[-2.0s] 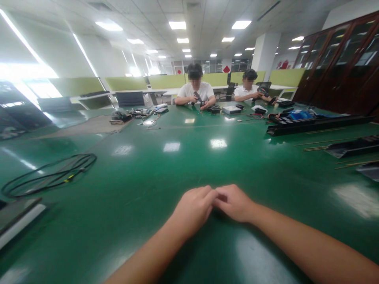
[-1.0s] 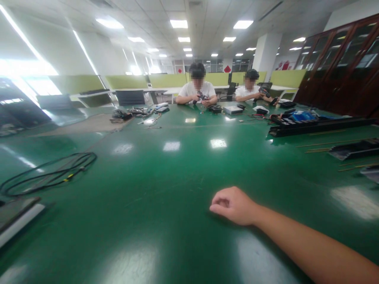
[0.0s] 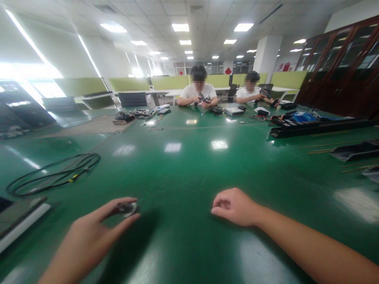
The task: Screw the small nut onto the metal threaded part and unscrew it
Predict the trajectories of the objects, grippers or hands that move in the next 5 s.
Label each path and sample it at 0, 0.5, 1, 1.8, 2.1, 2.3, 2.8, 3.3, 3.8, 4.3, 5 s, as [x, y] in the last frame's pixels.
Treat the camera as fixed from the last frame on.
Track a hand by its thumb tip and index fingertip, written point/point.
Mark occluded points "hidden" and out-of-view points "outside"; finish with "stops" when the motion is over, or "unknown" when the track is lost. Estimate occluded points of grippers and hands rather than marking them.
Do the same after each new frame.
metal threaded part with round collar: [127, 208] [199, 198] [201, 207] [209, 204] [208, 203] [209, 204] [208, 205] [210, 206] stops
left hand: [140, 215]/[135, 205] [205, 204]/[205, 194] [206, 206]/[210, 200] [211, 209]/[215, 201] [209, 210]/[213, 197] [206, 211]/[207, 202] [206, 210]/[211, 201] [208, 212]/[212, 202] [208, 210]/[210, 202] [209, 211]/[212, 201] [211, 212]/[213, 201]
right hand: [213, 212]/[215, 212] [213, 214]/[215, 211] [213, 214]/[217, 213] [213, 215]/[217, 214] [214, 215]/[220, 214] [214, 215]/[222, 215] [214, 215]/[222, 214] [217, 214]/[215, 207] [216, 215]/[215, 207] [217, 213]/[212, 201] [218, 208]/[214, 202]

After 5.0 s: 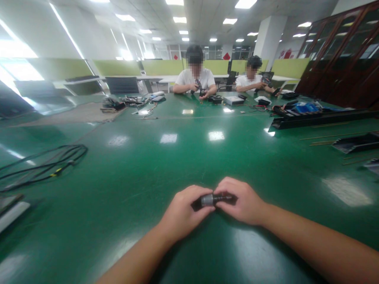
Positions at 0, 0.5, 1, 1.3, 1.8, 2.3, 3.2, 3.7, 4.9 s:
metal threaded part with round collar: [213, 200] [212, 200] [213, 199] [212, 198] [211, 197] [211, 197] [208, 194] [207, 193] [194, 182]
left hand: [212, 208]/[214, 196] [213, 207]/[215, 197] [212, 205]/[214, 196] [211, 205]/[213, 196] [210, 203]/[212, 194] [210, 203]/[212, 194] [207, 201]/[208, 190] [206, 200]/[207, 189] [197, 188]/[193, 178]
right hand: [220, 204]/[215, 198] [219, 206]/[215, 201] [219, 204]/[216, 201] [219, 204]/[216, 201] [219, 202]/[216, 200] [218, 203]/[217, 200] [218, 199]/[219, 197] [219, 197]/[220, 196] [219, 196]/[220, 193]

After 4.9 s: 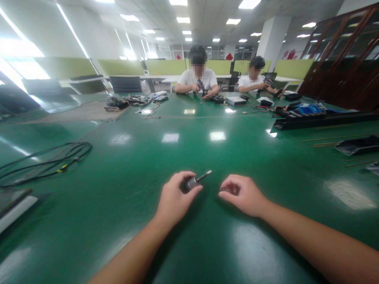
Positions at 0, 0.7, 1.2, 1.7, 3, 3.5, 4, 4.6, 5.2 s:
metal threaded part with round collar: [196, 181] [160, 177] hidden hidden hidden hidden hidden [210, 203] [206, 197]
left hand: [199, 186]/[195, 177] [165, 185]/[151, 165] unknown
right hand: [221, 195]/[222, 192] [220, 195]/[221, 193] [219, 196]/[219, 193] [218, 197]/[219, 195] [216, 202]/[218, 201] [216, 202]/[218, 201] [216, 203]/[218, 202] stops

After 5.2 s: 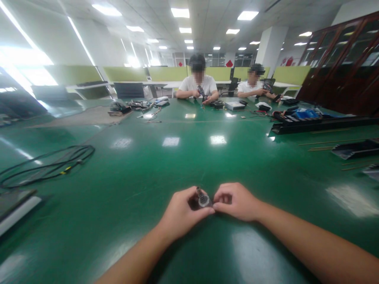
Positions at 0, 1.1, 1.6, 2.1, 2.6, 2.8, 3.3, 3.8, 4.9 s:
metal threaded part with round collar: [203, 199] [203, 198] [203, 195] [205, 199] [208, 201] [208, 203] stops
left hand: [214, 210]/[207, 202] [207, 204]/[206, 195] [208, 204]/[206, 193] [207, 204]/[208, 193] [208, 207]/[210, 197] [209, 209]/[211, 199] [211, 211]/[212, 198] stops
right hand: [214, 208]/[216, 206] [214, 208]/[216, 206] [214, 208]/[216, 206] [216, 204]/[217, 202] [217, 207]/[212, 196] [217, 208]/[211, 200] [216, 208]/[211, 203] stops

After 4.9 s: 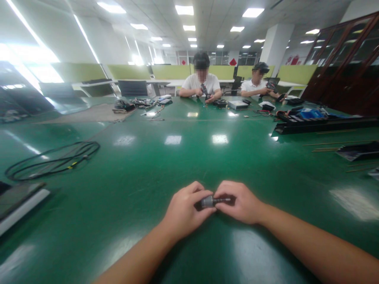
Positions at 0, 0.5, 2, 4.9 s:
left hand: [213, 209]/[214, 198] [213, 209]/[214, 199] [207, 202]/[209, 191] [159, 228]/[171, 216]
right hand: [218, 206]/[215, 202] [219, 206]/[215, 203] [218, 200]/[219, 198] [217, 197]/[217, 196]

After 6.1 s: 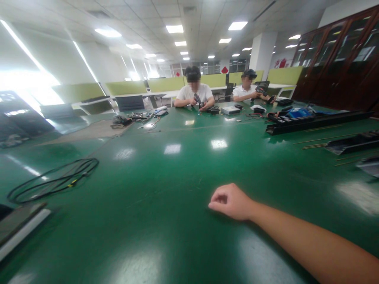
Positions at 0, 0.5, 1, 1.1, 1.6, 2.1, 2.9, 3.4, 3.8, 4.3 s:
metal threaded part with round collar: hidden hidden [123, 206] [167, 193] [202, 203] [203, 202] [205, 205] stops
right hand: [210, 206]/[212, 208] [210, 207]/[212, 208] [209, 209]/[212, 209] [210, 207]/[210, 205] [213, 207]/[209, 196] [213, 212]/[209, 200] [212, 214]/[208, 205] stops

